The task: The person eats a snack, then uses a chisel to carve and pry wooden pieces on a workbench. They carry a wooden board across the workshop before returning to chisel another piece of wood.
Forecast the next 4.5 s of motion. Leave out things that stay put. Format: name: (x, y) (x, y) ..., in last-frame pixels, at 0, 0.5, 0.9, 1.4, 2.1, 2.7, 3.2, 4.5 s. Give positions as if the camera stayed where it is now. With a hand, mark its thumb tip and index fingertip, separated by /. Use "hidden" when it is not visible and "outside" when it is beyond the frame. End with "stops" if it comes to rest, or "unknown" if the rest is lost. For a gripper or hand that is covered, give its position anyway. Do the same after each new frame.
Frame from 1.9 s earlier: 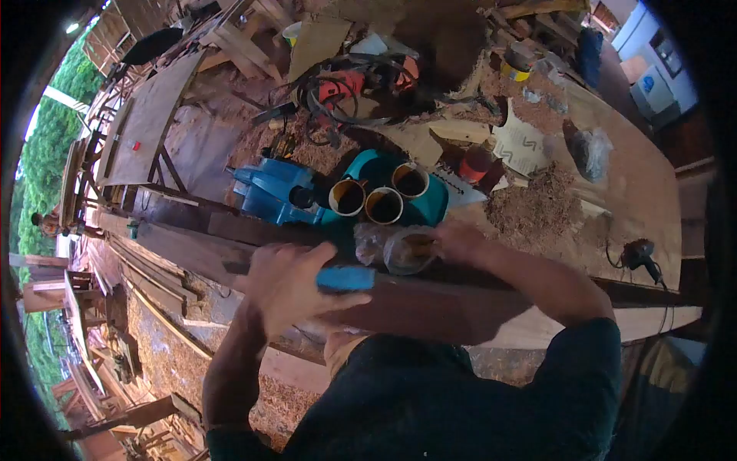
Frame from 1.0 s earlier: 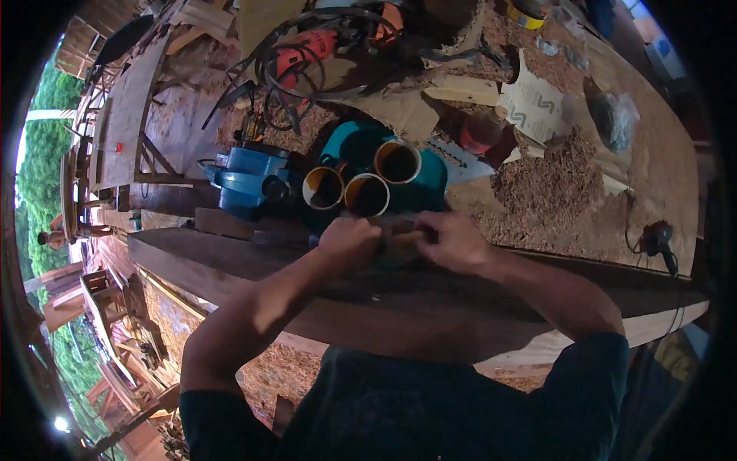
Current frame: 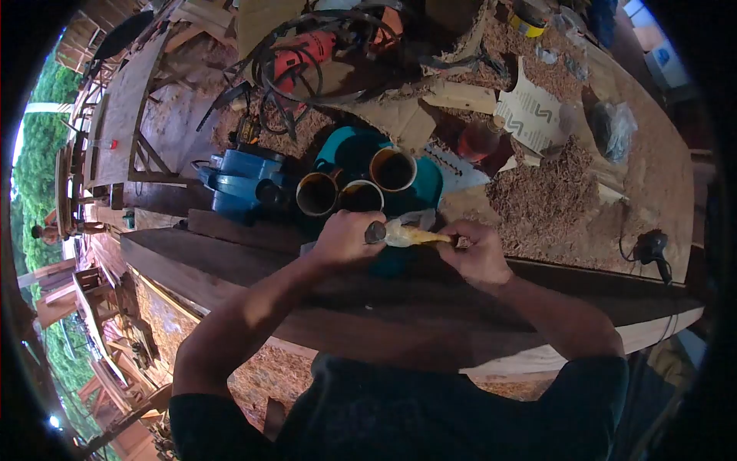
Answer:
blue-handled chisel: (373, 233) (363, 219) (376, 225) (310, 234) (218, 366) (224, 369) (225, 370) (135, 335)
yellow snack piece: (424, 236) (419, 223) (440, 231) (480, 240) (254, 416) (156, 457) (115, 390) (105, 296)
clear plastic snack bag: (404, 229) (404, 215) (410, 228) (399, 256) (262, 326) hidden hidden hidden
left hand: (382, 243)/(379, 228) (380, 233)/(378, 217) (392, 242)/(391, 223) (370, 259)/(375, 246) (226, 364)/(216, 355) (317, 417)/(319, 420) (227, 366)/(230, 368) (134, 330)/(136, 332)
right hand: (439, 247)/(442, 237) (434, 234)/(433, 227) (463, 240)/(464, 232) (502, 254)/(505, 241) outside outside (117, 387)/(116, 385) (105, 296)/(103, 294)

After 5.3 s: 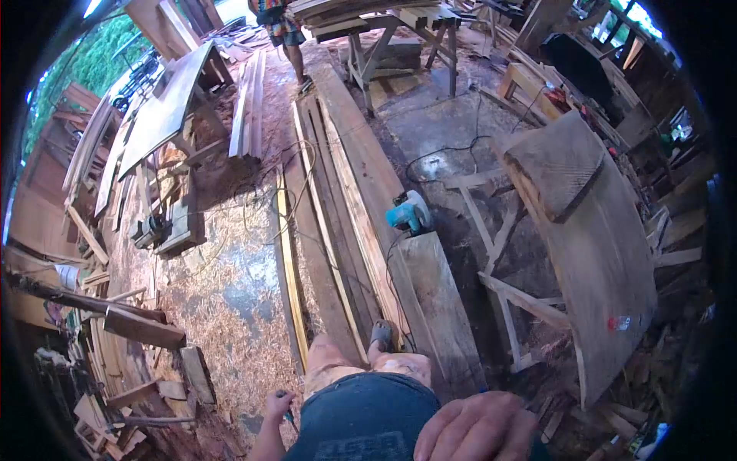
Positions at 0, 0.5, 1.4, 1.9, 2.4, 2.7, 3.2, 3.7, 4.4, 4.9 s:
blue-handled chisel: (287, 410) (273, 306) (296, 131) (391, 68) (454, 71) (487, 60) (548, 79) (572, 72) (496, 95) (496, 106)
left hand: (293, 394)/(291, 397) (286, 292)/(284, 296) (309, 129)/(307, 131) (398, 73)/(396, 74) (457, 75)/(455, 76) (489, 64)/(487, 64) (547, 80)/(548, 82) (565, 74)/(570, 74) (527, 80)/(523, 85) (501, 131)/(503, 136)
right hand: outside (386, 134)/(395, 112) (497, 161)/(489, 174) (502, 160)/(496, 177) (522, 135)/(523, 149) (544, 115)/(547, 127) (506, 166)/(500, 179) (505, 127)/(500, 134) (502, 93)/(499, 99) (497, 96)/(491, 101)

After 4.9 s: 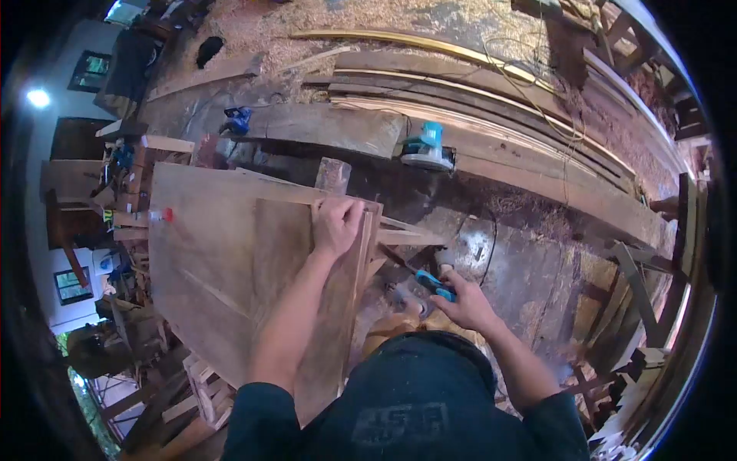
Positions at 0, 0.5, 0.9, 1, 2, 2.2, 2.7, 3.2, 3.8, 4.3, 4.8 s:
blue-handled chisel: (423, 277) (411, 277) (413, 261) (412, 262) (408, 260) (407, 255) (406, 266) (405, 267) (448, 269) (411, 273) (408, 259)
right hand: (434, 299)/(440, 284) (432, 294)/(433, 277) (430, 271)/(432, 263) (428, 272)/(433, 267) (422, 264)/(438, 263) (424, 261)/(440, 256) (420, 283)/(429, 267) (410, 279)/(426, 270) (456, 299)/(465, 280) (433, 295)/(434, 273) (429, 272)/(430, 255)

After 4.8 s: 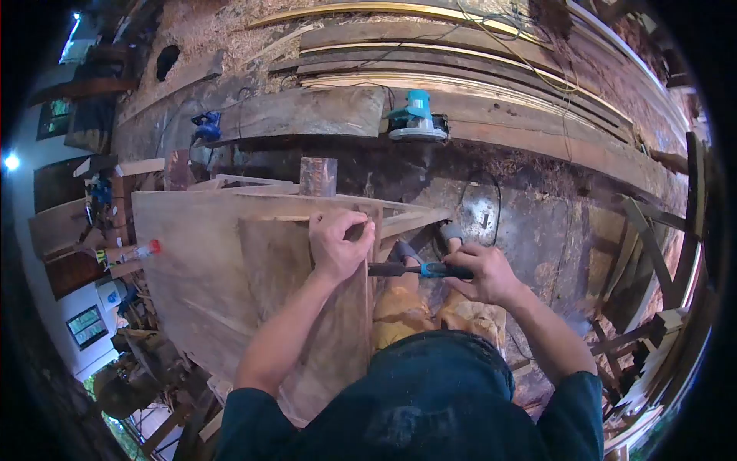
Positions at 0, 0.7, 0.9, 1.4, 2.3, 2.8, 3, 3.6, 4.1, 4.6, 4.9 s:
blue-handled chisel: (423, 270) (419, 257) (403, 260) (406, 269) (411, 277) (386, 303) (407, 287) (383, 350) (332, 374) (371, 303) (320, 326)
wide brown wooden board: (297, 305) (297, 305) (297, 305) (290, 285) (304, 282) (312, 283) (320, 278) (353, 267) (359, 276) (340, 285) (341, 285)
left hand: (370, 223)/(364, 220) (362, 223)/(355, 221) (357, 223)/(350, 221) (346, 228)/(342, 228) (349, 226)/(344, 227) (337, 229)/(335, 230) (348, 221)/(346, 214) (247, 241)/(225, 235) (235, 242)/(220, 242) (318, 348)/(293, 320) (347, 356)/(317, 322)
right hand: (449, 281)/(448, 261) (482, 197)/(438, 201) (434, 247)/(430, 235) (408, 283)/(430, 268) (414, 289)/(427, 274) (376, 322)/(413, 307) (410, 303)/(433, 286) (384, 363)/(399, 347) (319, 385)/(353, 372) (369, 317)/(398, 307) (318, 339)/(348, 331)

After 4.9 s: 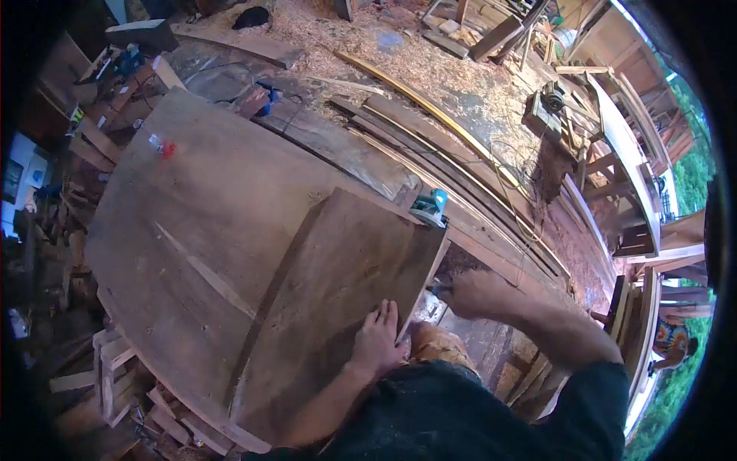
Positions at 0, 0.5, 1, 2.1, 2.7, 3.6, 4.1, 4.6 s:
blue-handled chisel: (440, 290) (444, 284) (442, 205) (445, 206) (332, 275) (291, 380) (384, 204) (526, 175)
wide brown wooden board: (328, 305) (301, 292) (294, 319) stops
narrow streaked wooden plank: hidden (381, 320) (393, 311) (388, 307) (333, 380) (394, 460) outside (564, 104)
left hand: (403, 342)/(390, 304) (348, 314)/(332, 285) (422, 239)/(421, 217) (409, 265)/(383, 238) (296, 431)/(261, 433) outside outside unknown
right hand: (445, 297)/(460, 298) (462, 297)/(473, 285) (437, 233)/(444, 220) (435, 229)/(449, 208) (355, 291)/(345, 274) (320, 378)/(295, 368) (415, 222)/(406, 205) (520, 207)/(520, 202)

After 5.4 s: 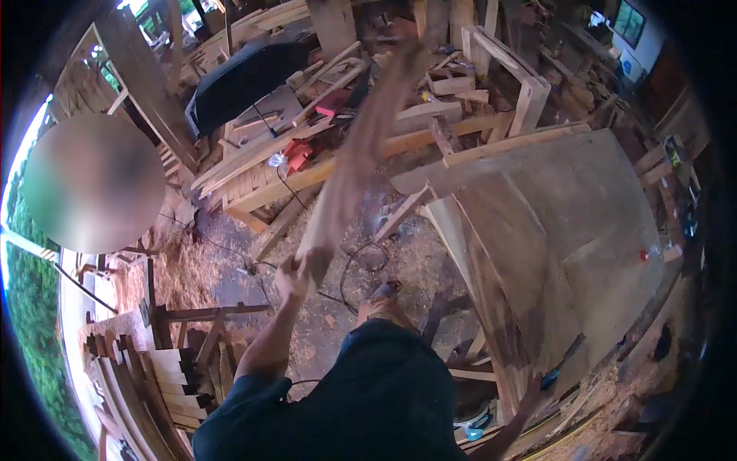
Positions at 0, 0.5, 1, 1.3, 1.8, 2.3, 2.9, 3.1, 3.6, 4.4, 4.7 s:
blue-handled chisel: (557, 369) (532, 374) (523, 404) (543, 411) (541, 410) (559, 374) (548, 347) (509, 369) (436, 328) (517, 433) (488, 436)
wide brown wooden board: (512, 282) (512, 282) (512, 282) (512, 282) (519, 285) (520, 262) (510, 261) (510, 279) (477, 305) (506, 291) (525, 313)
narrow streaked wooden plank: (357, 156) (323, 223) (369, 181) (400, 156) hidden hidden hidden hidden hidden hidden hidden
left hand: (309, 256)/(300, 266) (289, 257)/(279, 268) (353, 196)/(347, 197) (399, 231)/(399, 227) (452, 210)/(453, 202) (469, 290)/(467, 282) (459, 350)/(453, 341) (433, 324)/(433, 315) (425, 219)/(425, 221) (526, 253)/(538, 237) (527, 414)/(542, 411)
right hand: (540, 374)/(548, 374) (518, 373)/(524, 379) (513, 395)/(516, 402) (529, 404)/(535, 411) (526, 402)/(528, 404) (544, 373)/(550, 375) (535, 359)/(546, 360) (490, 374)/(503, 378) (421, 329)/(434, 330) (504, 426)/(499, 430) (473, 437)/(481, 443)

